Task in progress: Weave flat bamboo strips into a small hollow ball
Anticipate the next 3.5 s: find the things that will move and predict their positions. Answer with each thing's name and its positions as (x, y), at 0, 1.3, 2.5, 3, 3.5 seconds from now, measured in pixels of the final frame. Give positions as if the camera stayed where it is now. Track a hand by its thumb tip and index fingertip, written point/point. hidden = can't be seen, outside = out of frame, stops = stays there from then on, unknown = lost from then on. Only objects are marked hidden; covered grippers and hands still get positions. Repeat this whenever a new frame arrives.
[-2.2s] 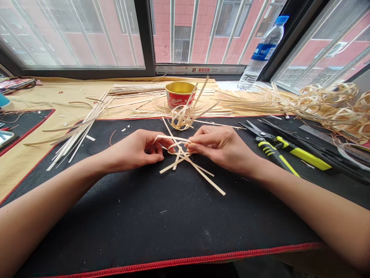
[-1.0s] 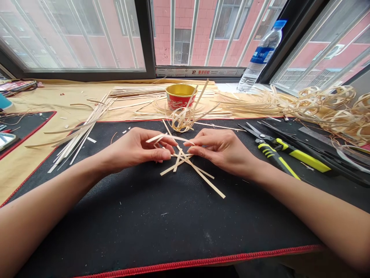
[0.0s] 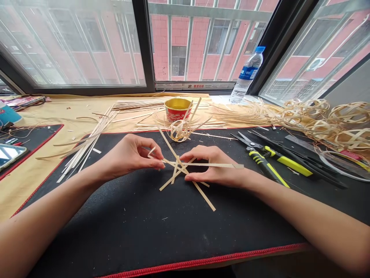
flat star-shaped lattice of bamboo strips: (180, 167) (318, 148) (230, 183) (200, 173) (200, 191)
left hand: (167, 167)/(161, 163) (171, 150)/(169, 149) (181, 173)/(185, 139) (167, 157)/(172, 160) (169, 160)/(174, 162)
right hand: (186, 179)/(180, 162) (296, 132)/(293, 127) (252, 193)/(248, 182) (235, 185)/(228, 163) (207, 180)/(204, 183)

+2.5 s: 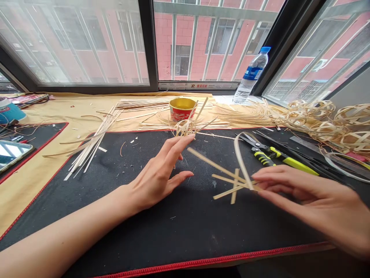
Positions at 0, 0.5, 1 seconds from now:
flat star-shaped lattice of bamboo strips: (238, 182) (208, 172) (208, 190)
left hand: (189, 172)/(194, 138) (174, 156)/(179, 159) (177, 159)/(182, 161)
right hand: (261, 192)/(256, 182) (243, 184)/(236, 162) (215, 179)/(211, 183)

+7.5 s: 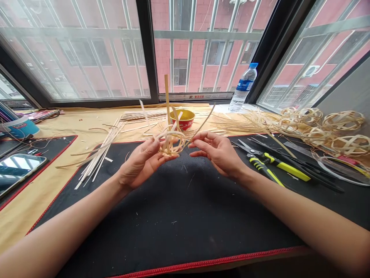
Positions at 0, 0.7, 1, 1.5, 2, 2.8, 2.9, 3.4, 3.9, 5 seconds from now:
partly woven bamboo ball with loose ends: (172, 143) (186, 158) (187, 164) (187, 163) stops
left hand: (164, 139)/(173, 133) (170, 145)/(168, 146) (177, 154)/(175, 161) (180, 157)/(176, 161) (185, 160)/(176, 160) (182, 160)/(177, 159) (182, 160)/(177, 161) (180, 160)/(175, 164) (180, 161)/(176, 166) (181, 160)/(179, 158)
right hand: (194, 142)/(194, 142) (193, 155)/(190, 157) (193, 162)/(187, 161) (191, 159)/(192, 161) (196, 160)/(191, 157) (196, 161)/(188, 158) (195, 161)/(189, 158) (196, 162)/(191, 160) (197, 164)/(194, 162) (197, 159)/(193, 157)

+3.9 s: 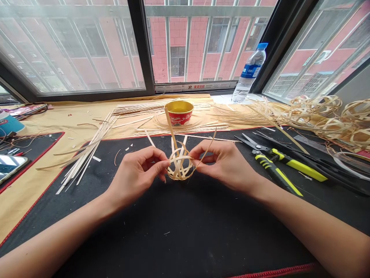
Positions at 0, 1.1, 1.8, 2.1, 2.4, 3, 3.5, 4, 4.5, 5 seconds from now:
partly woven bamboo ball with loose ends: (180, 166) (181, 163) (184, 165) (183, 165) (181, 164) (181, 166) (179, 155) (182, 162) (181, 168) (180, 169)
left hand: (173, 162)/(168, 168) (174, 162)/(172, 159) (171, 165)/(175, 163) (172, 165)/(174, 158) (169, 163)/(172, 158) (168, 165)/(174, 161) (166, 161)/(168, 151) (167, 164)/(174, 153) stops
right hand: (194, 165)/(190, 163) (194, 158)/(189, 157) (199, 163)/(194, 163) (197, 161)/(190, 162) (197, 163)/(189, 162) (195, 165)/(188, 165) (201, 149)/(197, 146) (196, 147)/(189, 145) (190, 160)/(188, 156) (191, 161)/(187, 156)

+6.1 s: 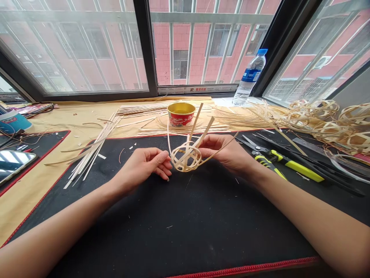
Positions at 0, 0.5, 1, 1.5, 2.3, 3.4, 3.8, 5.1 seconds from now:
partly woven bamboo ball with loose ends: (186, 158) (188, 163) (188, 168) (188, 169) (189, 171) (189, 171) (189, 171) (186, 167)
left hand: (175, 153)/(172, 165) (176, 162)/(178, 144) (176, 171)/(187, 152) (176, 170)/(188, 157) (175, 173)/(188, 157) (177, 174)/(186, 162) (177, 174)/(189, 159) (176, 167)/(184, 160)
right hand: (194, 155)/(193, 149) (193, 155)/(193, 150) (194, 159)/(192, 157) (194, 160)/(193, 159) (195, 160)/(188, 158) stops

